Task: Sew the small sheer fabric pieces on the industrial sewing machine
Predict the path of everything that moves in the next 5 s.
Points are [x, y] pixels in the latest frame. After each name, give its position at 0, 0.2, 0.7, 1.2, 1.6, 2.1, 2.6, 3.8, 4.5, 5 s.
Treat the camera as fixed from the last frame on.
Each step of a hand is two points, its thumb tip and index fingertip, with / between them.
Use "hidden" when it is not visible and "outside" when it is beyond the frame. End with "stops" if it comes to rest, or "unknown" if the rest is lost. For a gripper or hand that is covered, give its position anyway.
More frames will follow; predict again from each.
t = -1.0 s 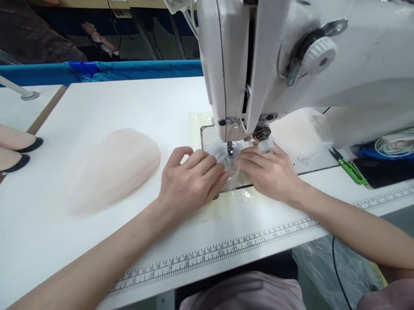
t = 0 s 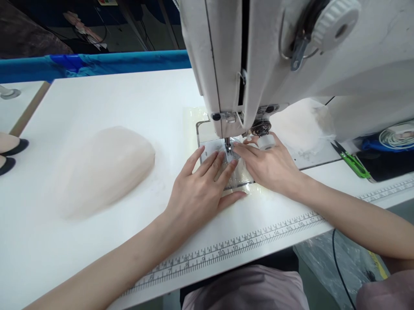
left hand: [244, 192]/[237, 161] [245, 192]/[235, 162] [247, 191]/[236, 161] [231, 194]/[231, 181] [235, 192]/[235, 180] [227, 187]/[235, 169] [226, 187]/[231, 169] [223, 179]/[232, 165] [227, 182]/[230, 165] [226, 177]/[230, 159]
right hand: [251, 156]/[237, 151] [250, 155]/[235, 150] [248, 156]/[235, 150] [237, 191]/[240, 175] [243, 174]/[240, 180] [242, 178]/[240, 184] [240, 178]/[242, 185] [242, 168]/[235, 171] [237, 172]/[233, 167] [236, 169]/[234, 163]

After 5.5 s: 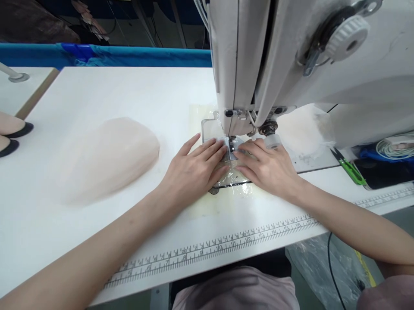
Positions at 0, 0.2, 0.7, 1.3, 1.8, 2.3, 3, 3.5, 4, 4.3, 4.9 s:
small sheer fabric piece: [232, 152] [231, 151] [213, 163] [230, 173] [234, 198] [233, 201] [234, 200] [236, 200] [235, 202] [238, 205] [237, 190]
left hand: [227, 165]/[231, 148] [228, 164]/[229, 146] [243, 215]/[237, 199] [219, 169]/[219, 169] [234, 186]/[224, 178] [233, 184]/[229, 183] [228, 179]/[232, 178] [230, 180]/[230, 182] [230, 180]/[233, 176] [234, 187]/[235, 190] [231, 181]/[235, 176]
right hand: [237, 164]/[235, 154] [239, 163]/[238, 154] [239, 176]/[222, 171] [246, 175]/[236, 163] [231, 178]/[239, 185] [240, 178]/[240, 182] [240, 180]/[236, 178] [241, 182]/[235, 180] [245, 182]/[237, 186] [250, 196]/[246, 203] [239, 165]/[234, 169]

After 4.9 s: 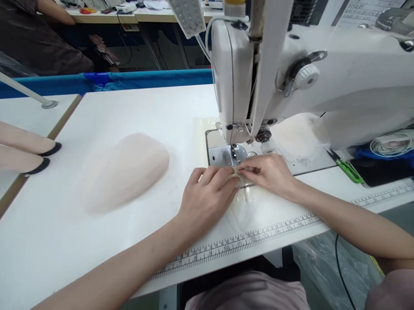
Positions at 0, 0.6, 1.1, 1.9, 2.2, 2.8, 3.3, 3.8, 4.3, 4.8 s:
small sheer fabric piece: [241, 193] [242, 178] [240, 178] [240, 173] [240, 173] [239, 172] [239, 169] [239, 168] [239, 167] [240, 171]
left hand: [235, 185]/[238, 180] [239, 190]/[242, 180] [237, 184]/[240, 173] [240, 193]/[244, 180] [241, 193]/[243, 180] [236, 183]/[241, 171] [237, 179]/[240, 166] stops
right hand: [242, 170]/[237, 174] [245, 164]/[242, 151] [242, 173]/[238, 163] [245, 171]/[235, 161] [242, 172]/[236, 160] [244, 174]/[239, 163] [244, 168]/[240, 156] [245, 166]/[239, 154] [246, 163]/[239, 153] [242, 188]/[245, 173]

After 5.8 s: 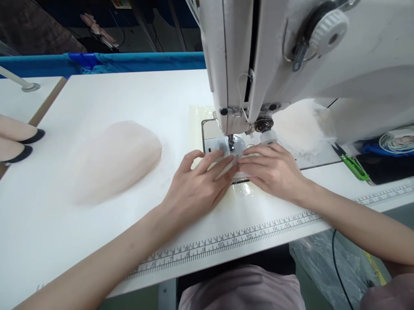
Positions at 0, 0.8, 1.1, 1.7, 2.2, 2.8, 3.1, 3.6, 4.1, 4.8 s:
small sheer fabric piece: [235, 164] [234, 157] [233, 157] [232, 155] [232, 154] [231, 154] [229, 153] [234, 158] stops
left hand: [227, 176]/[242, 168] [232, 171]/[237, 153] [231, 175]/[238, 161] [230, 172]/[235, 159] [230, 169]/[233, 155] [224, 168]/[230, 149] [206, 152]/[207, 139] [230, 169]/[234, 155] [236, 177]/[236, 156] [237, 177]/[236, 155]
right hand: [246, 167]/[240, 172] [243, 156]/[237, 159] [239, 167]/[234, 156] [239, 165]/[236, 156] [241, 159]/[235, 151] [258, 147]/[249, 149] [263, 157]/[245, 164] [250, 168]/[236, 172] [255, 159]/[238, 156] [255, 159]/[237, 152]

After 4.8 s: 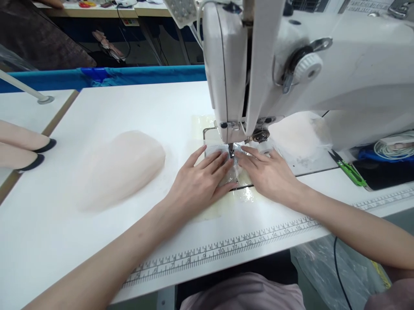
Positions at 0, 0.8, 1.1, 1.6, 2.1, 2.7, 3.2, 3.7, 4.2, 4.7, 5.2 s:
left hand: [237, 183]/[236, 162] [228, 179]/[235, 168] [228, 169]/[236, 160] [226, 158]/[236, 167] [231, 174]/[235, 171] [225, 185]/[237, 170] [225, 186]/[238, 170] [226, 182]/[237, 168] [227, 176]/[236, 163] [225, 185]/[238, 172] [227, 180]/[235, 164]
right hand: [254, 166]/[238, 159] [247, 170]/[237, 170] [242, 164]/[239, 169] [241, 164]/[236, 165] [237, 170]/[238, 171] [250, 172]/[239, 175] [246, 175]/[239, 178] [247, 174]/[238, 178] [249, 168]/[239, 171] [252, 166]/[238, 169] [250, 162]/[237, 162]

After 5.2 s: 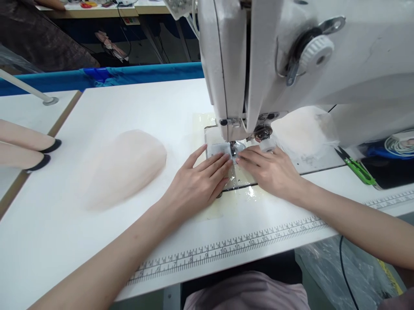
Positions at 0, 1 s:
small sheer fabric piece: [234, 156] [218, 157]
left hand: [228, 179]/[236, 162] [207, 167]/[211, 170]
right hand: [251, 161]/[238, 161] [242, 179]/[225, 166]

